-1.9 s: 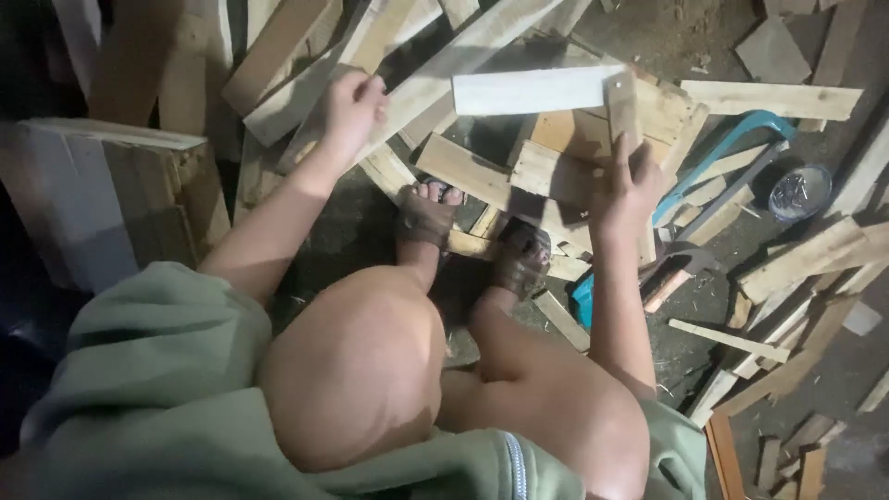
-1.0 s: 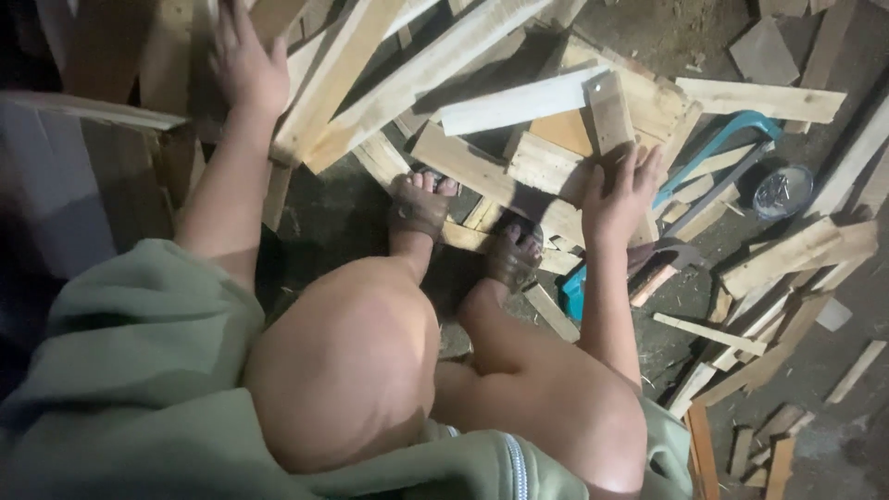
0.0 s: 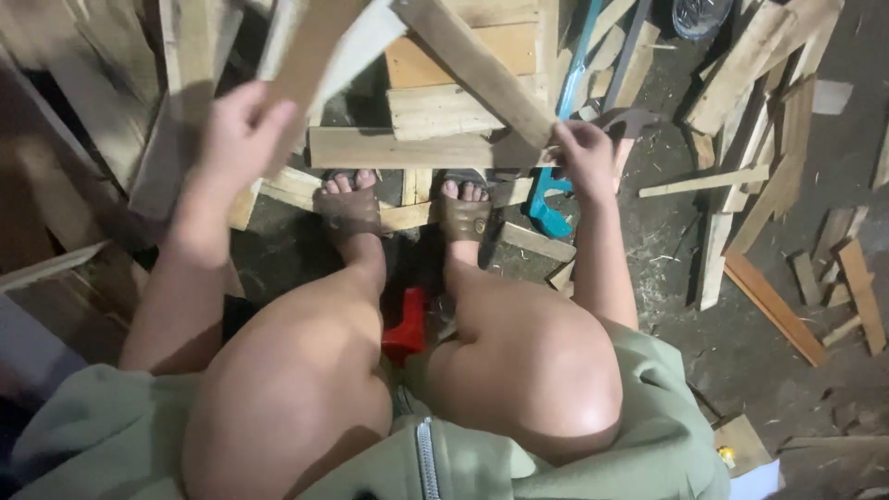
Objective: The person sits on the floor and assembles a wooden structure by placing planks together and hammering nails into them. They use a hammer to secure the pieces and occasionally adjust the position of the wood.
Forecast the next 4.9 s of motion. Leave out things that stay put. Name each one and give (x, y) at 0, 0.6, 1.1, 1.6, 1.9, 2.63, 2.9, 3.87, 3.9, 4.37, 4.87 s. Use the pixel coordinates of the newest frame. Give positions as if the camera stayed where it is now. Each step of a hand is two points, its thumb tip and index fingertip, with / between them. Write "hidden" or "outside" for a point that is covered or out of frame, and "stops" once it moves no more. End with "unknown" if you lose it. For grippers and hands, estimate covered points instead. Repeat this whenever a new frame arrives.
L-shaped piece of white and tan planks nailed together: (472, 67) (454, 49) (445, 35) (445, 35) (445, 35) (445, 35) (445, 35) (445, 35) (445, 35) (435, 1) outside
short orange-brown plank: (308, 62) (427, 136) (431, 143) (434, 141) (437, 140) (422, 131) (377, 133) (8, 143) (13, 141) (31, 134) hidden
left hand: (283, 111)/(285, 93) (398, 149)/(401, 149) (413, 146)/(397, 159) (419, 155)/(375, 151) (419, 152)/(370, 146) (366, 123)/(402, 148) (365, 160)/(382, 153) (105, 74)/(86, 83) (117, 72)/(88, 82) (101, 78)/(102, 82) (29, 56)/outside
right hand: (559, 127)/(554, 131) (509, 113)/(502, 113) (531, 121)/(528, 117) (551, 129)/(545, 133) (543, 123)/(535, 125) (512, 122)/(536, 91) (547, 105)/(552, 93) (532, 109)/(539, 99) (528, 109)/(539, 97) (457, 110)/(496, 61) (466, 98)/(494, 49)

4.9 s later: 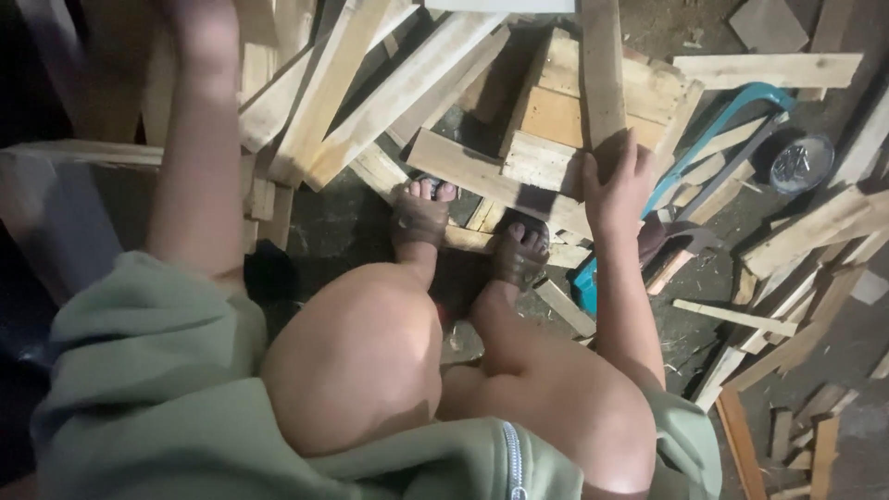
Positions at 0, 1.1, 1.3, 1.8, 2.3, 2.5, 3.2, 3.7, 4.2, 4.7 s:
L-shaped piece of white and tan planks nailed together: (603, 67) (605, 119) (604, 118) (631, 92) (630, 74) (650, 71) (639, 72) stops
short grey-tan plank: hidden (554, 181) (552, 180) (514, 184) (276, 42) (268, 47) (268, 47) hidden hidden hidden
long yellowish plank: (329, 83) (329, 83) (329, 83) (329, 83) (329, 83) (329, 83) (324, 61) (279, 74) (242, 84) (244, 70)
left hand: outside (539, 169)/(549, 147) (533, 175)/(540, 137) (464, 201)/(481, 153) (287, 85)/(246, 42) (296, 72)/(248, 28) (427, 42)/outside (378, 30)/(366, 21) outside (354, 55)/outside
right hand: (585, 159)/(634, 130) (583, 162)/(629, 141) (582, 162)/(630, 142) (589, 159)/(639, 143) (591, 166)/(628, 145) (604, 166)/(633, 148) (599, 167)/(626, 145) stops

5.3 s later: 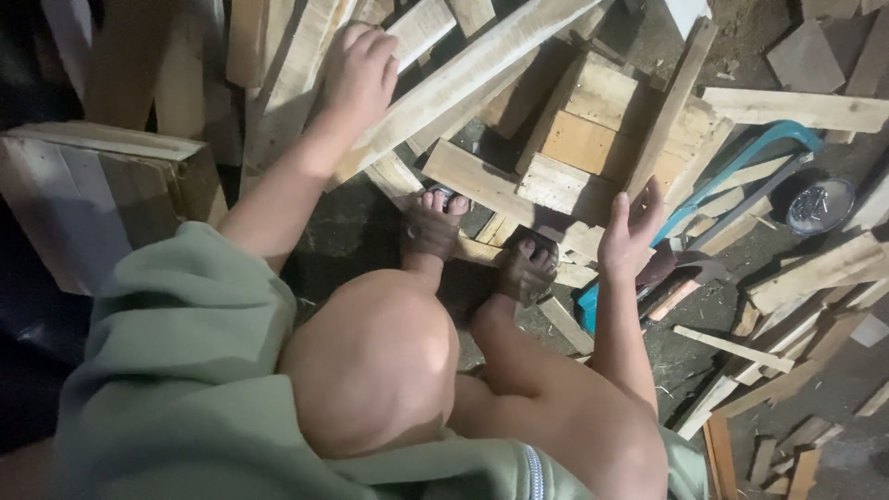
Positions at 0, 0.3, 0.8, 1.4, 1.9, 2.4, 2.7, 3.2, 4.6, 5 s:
L-shaped piece of white and tan planks nailed together: (671, 108) (675, 109) (622, 163) (583, 170) (580, 160) (576, 158) (573, 162) (593, 171) (629, 141) (629, 141)
long pale plank: (461, 79) (461, 79) (461, 79) (461, 79) (461, 79) (461, 79) (461, 79) (461, 79) (461, 79) (551, 4)
narrow olive-tan slat: hidden hidden hidden hidden hidden hidden hidden (679, 237) (667, 258) (667, 258)
left hand: (393, 60)/(395, 43) (413, 85)/(410, 41) (484, 65)/(499, 44) (496, 149)/(472, 128) (493, 141)/(470, 134) (483, 140)/(461, 135) (470, 138)/(459, 134) (490, 154)/(471, 163) (475, 82)/(494, 3) (429, 32)/outside
right hand: (621, 200)/(650, 182) (630, 204)/(665, 186) (620, 256)/(669, 236) (600, 263)/(644, 242) (618, 268)/(655, 244) (638, 260)/(646, 255) (613, 249)/(635, 254) (646, 260)/(646, 263) (668, 289)/(673, 284) (663, 290)/(675, 285)

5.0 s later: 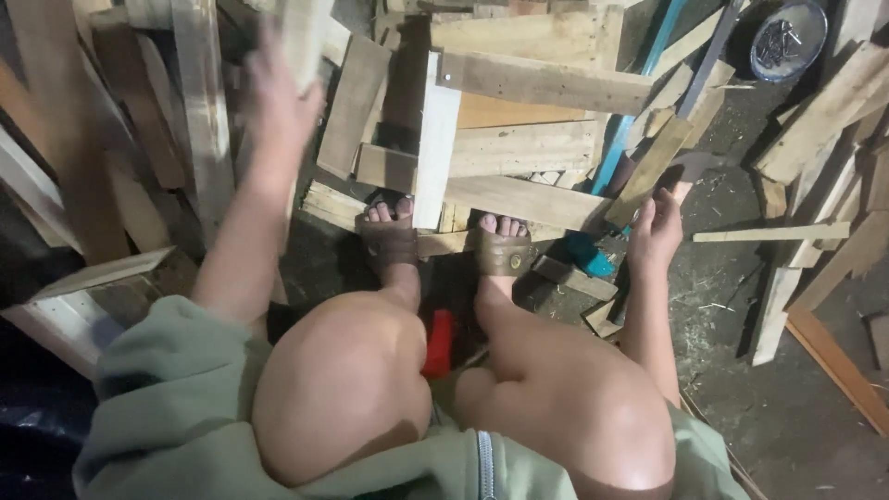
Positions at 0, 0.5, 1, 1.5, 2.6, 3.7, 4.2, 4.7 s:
L-shaped piece of white and tan planks nailed together: (542, 83) (542, 83) (542, 83) (542, 83) (529, 83) (608, 161) (606, 174) (577, 163)
long pale plank: (299, 42) (317, 157) stops
short tan plank with a nail: hidden hidden hidden (514, 105) (643, 178) (642, 197) (649, 185) (627, 161)
left hand: (306, 83)/(264, 18) outside outside (475, 190)/(472, 156) (423, 208)/(427, 205) (409, 254)/(425, 260) (410, 250)/(426, 257) (426, 251)/(446, 259)
right hand: (648, 205)/(661, 193) (645, 208)/(656, 193) (648, 211)/(664, 193) (596, 199)/(599, 175) (675, 185)/(618, 165) (653, 193)/(644, 169) (679, 196)/(644, 144) (606, 171)/(616, 124)

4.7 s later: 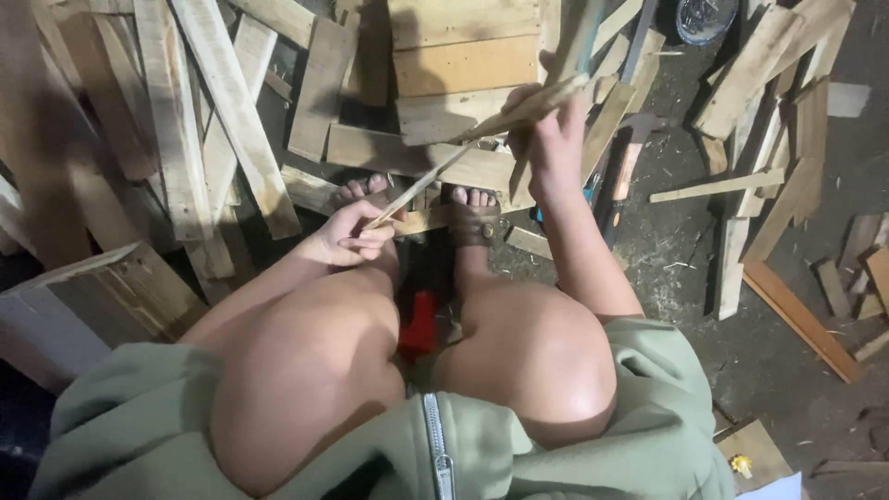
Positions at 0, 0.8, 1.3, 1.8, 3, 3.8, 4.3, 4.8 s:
L-shaped piece of white and tan planks nailed together: (521, 111) (508, 78) (500, 56) (500, 56) (446, 80) (451, 88) (450, 88) (450, 101)
short tan plank with a nail: (558, 90) (470, 16) (392, 57) (598, 112) (566, 142) (525, 179) (533, 178) (581, 154)
left hand: (378, 213)/(399, 219) (419, 210)/(424, 215) (381, 139)/(378, 146) (370, 120)/(371, 121) (363, 115)/(365, 118) (377, 120)/(378, 132) (390, 116)/(387, 124) (392, 143)/(397, 148)
right hand: (537, 99)/(546, 56) (440, 54)/outside (422, 99)/(418, 36) (537, 135)/(589, 106) (552, 159)/(589, 131) (525, 179)/(495, 174) (528, 176)/(505, 165) (566, 162)/(558, 151)

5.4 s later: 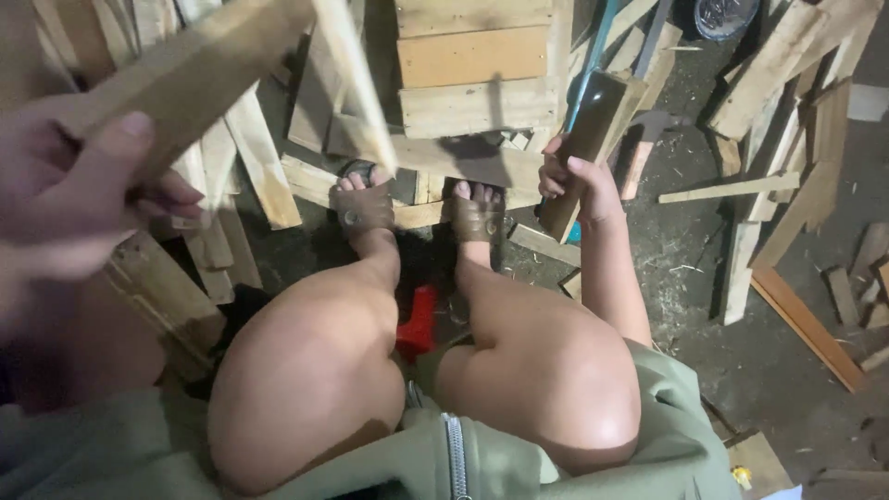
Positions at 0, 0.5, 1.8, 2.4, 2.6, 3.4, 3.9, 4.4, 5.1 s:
L-shaped piece of white and tan planks nailed together: (208, 67) (299, 75) (477, 77) stops
short tan plank with a nail: (581, 156) (549, 167) (453, 161) (448, 168) (456, 182) (453, 190) (464, 194) (458, 208) (446, 219)
left hand: (130, 127)/(159, 125) (243, 80)/(244, 123) (383, 108)/(412, 137) (391, 119)/(397, 128) (392, 136)/(376, 102) (419, 157)/(416, 146) (429, 164)/(426, 131) (417, 171)/(420, 172) (421, 204)/(413, 209)
right hand: (572, 163)/(553, 150) (550, 172)/(504, 146) (446, 170)/(467, 142) (444, 179)/(457, 152) (476, 165)/(455, 161) (457, 181)/(437, 182) (478, 169)/(436, 187) (461, 207)/(442, 200) (457, 230)/(450, 217)

